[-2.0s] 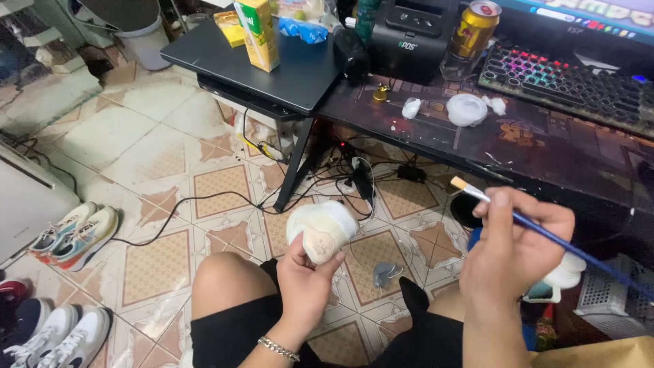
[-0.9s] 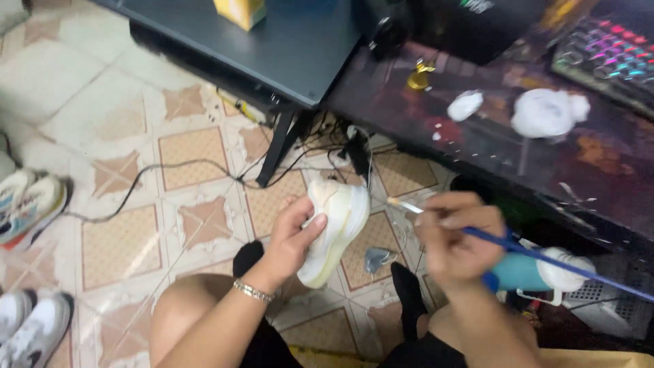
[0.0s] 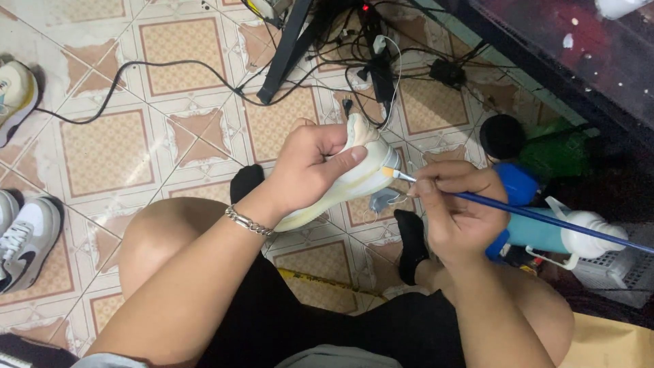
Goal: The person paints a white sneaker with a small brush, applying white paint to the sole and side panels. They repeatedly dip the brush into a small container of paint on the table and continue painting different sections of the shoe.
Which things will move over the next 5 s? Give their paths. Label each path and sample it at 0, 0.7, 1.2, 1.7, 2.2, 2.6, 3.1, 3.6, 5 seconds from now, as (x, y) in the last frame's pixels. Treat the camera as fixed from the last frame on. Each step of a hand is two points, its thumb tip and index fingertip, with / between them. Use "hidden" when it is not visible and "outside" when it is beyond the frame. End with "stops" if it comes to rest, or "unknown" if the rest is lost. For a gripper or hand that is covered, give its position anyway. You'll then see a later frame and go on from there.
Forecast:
white sneaker with beige swoosh: (342, 182) (342, 183) (342, 184) (345, 186) (343, 189) (336, 190) (334, 194) (333, 196) (331, 200)
blue-handled paintbrush: (521, 212) (515, 210) (520, 199) (525, 205) (519, 229) (513, 247) (506, 253) (503, 252) (489, 261)
left hand: (359, 150)/(339, 169) (362, 158)/(332, 175) (362, 164)/(327, 178) (364, 163)/(331, 179) (359, 157)/(338, 179) (356, 149)/(337, 171) (355, 146)/(337, 167) (355, 144)/(339, 166) (353, 138)/(339, 161)
right hand: (422, 176)/(443, 189) (421, 181)/(446, 191) (436, 172)/(459, 185) (438, 174)/(463, 190) (409, 184)/(429, 198) (411, 179)/(420, 195) (387, 186)/(398, 201) (383, 192)/(393, 206) (386, 183)/(381, 196)

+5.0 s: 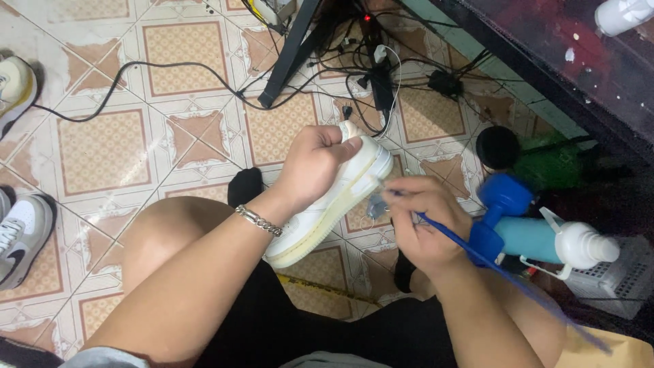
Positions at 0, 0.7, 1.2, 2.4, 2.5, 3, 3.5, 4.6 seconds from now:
white sneaker with beige swoosh: (332, 202) (332, 201) (333, 199) (358, 117) (349, 115) (383, 128) (393, 143) (388, 137)
blue-handled paintbrush: (490, 266) (501, 263) (495, 263) outside outside outside outside outside
left hand: (356, 142)/(341, 164) (354, 140)/(339, 164) (358, 142)/(342, 164) (334, 163)/(342, 150) (304, 163)/(335, 153) (360, 168)/(370, 187) (385, 213)/(381, 204) (372, 184)/(374, 204)
right hand: (389, 186)/(384, 199) (397, 181)/(395, 194) (391, 194)/(388, 208) outside outside outside (505, 220)/(529, 254) (526, 239)/(546, 259)

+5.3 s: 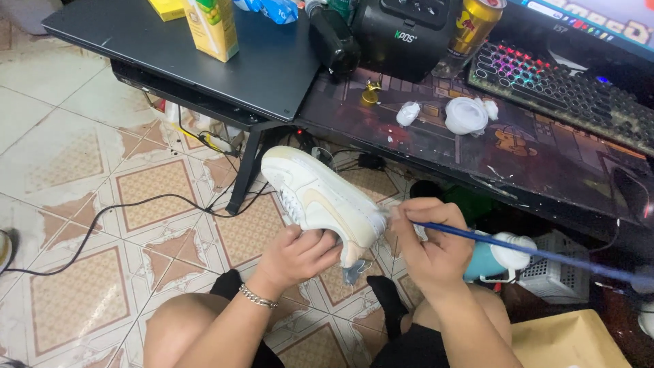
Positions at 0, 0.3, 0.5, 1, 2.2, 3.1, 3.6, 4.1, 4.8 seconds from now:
white sneaker with beige swoosh: (323, 200) (321, 200) (319, 200) (321, 198) (321, 198) (334, 210) (322, 232) (311, 253) (311, 258)
blue-handled paintbrush: (519, 248) (514, 254) (511, 246) (500, 244) (505, 220) (542, 70) (536, 64) (525, 84) (527, 64)
left hand: (338, 246)/(333, 248) (339, 245)/(332, 248) (339, 245)/(333, 248) (338, 244)/(331, 249) (339, 244)/(334, 246) (342, 239)/(326, 239) (325, 220)/(306, 237) (307, 201)/(306, 222) (307, 205)/(310, 222)
right hand: (389, 210)/(404, 216) (390, 210)/(403, 217) (387, 212)/(402, 219) (382, 204)/(397, 211) (384, 204)/(394, 208) (441, 84)/(458, 82) (431, 87)/(448, 83) (469, 70)/(491, 77) (433, 81)/(451, 84)

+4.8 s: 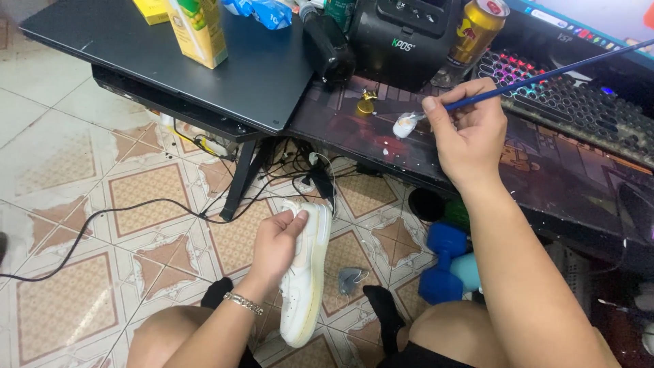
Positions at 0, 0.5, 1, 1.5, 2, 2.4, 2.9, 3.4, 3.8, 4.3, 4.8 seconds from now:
white sneaker with beige swoosh: (306, 272) (305, 274) (301, 273) (295, 266) (293, 266) (295, 269) stops
blue-handled paintbrush: (531, 80) (528, 81) (515, 107) (407, 268) (392, 266) (392, 273) (390, 301) (397, 287) (388, 285) stops
left hand: (302, 216)/(305, 234) (303, 218)/(305, 238) (308, 210)/(288, 231) (309, 212)/(308, 227) (311, 216)/(305, 234) (312, 217)/(305, 236) (315, 216)/(285, 232) stops
right hand: (433, 95)/(451, 97) (436, 93)/(454, 95) (467, 89)/(497, 99) (346, 263)/(363, 272) (330, 271)/(346, 273) (329, 266)/(343, 271) (332, 266)/(338, 271) (331, 265)/(340, 270) (322, 286)/(336, 288) (323, 282)/(339, 283) (324, 273)/(337, 275)

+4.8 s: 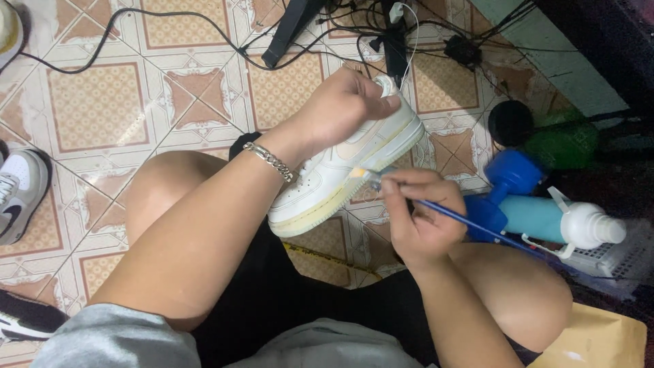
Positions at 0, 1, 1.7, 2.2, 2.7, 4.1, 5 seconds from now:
blue-handled paintbrush: (482, 229) (495, 258) (525, 235) (524, 234) (542, 218) (503, 256) (455, 264)
left hand: (401, 105)/(354, 114) (390, 107)/(375, 131) (389, 110)/(373, 134) (390, 112)/(371, 135) (390, 116)/(370, 137) (385, 107)/(378, 128) (382, 101)/(375, 123)
right hand: (388, 182)/(407, 193) (394, 177)/(405, 194) (430, 155)/(439, 176) (415, 158)/(428, 178) (448, 145)/(459, 163) (403, 164)/(411, 186) (402, 171)/(403, 192)

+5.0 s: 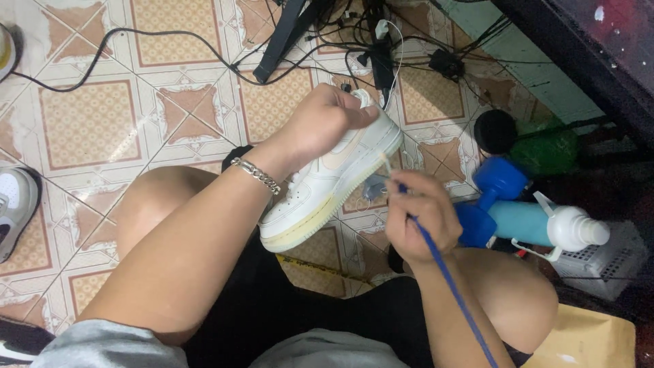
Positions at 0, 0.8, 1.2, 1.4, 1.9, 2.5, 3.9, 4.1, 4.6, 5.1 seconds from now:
white sneaker with beige swoosh: (331, 179) (329, 180) (327, 179) (335, 169) (353, 139) (363, 116) (353, 211) (365, 261) outside outside
blue-handled paintbrush: (442, 268) (473, 254) (458, 267) (519, 225) outside outside outside outside outside outside
left hand: (368, 114)/(363, 135) (370, 118)/(363, 138) (366, 118)/(360, 137) (366, 108)/(362, 120) (347, 138)/(325, 111) (334, 120)/(329, 130) (387, 267)/(365, 215) (415, 324)/(412, 268) outside outside
right hand: (389, 180)/(391, 200) (371, 195)/(377, 214) (353, 212)/(362, 227) (436, 181)/(461, 206) outside outside outside outside outside outside

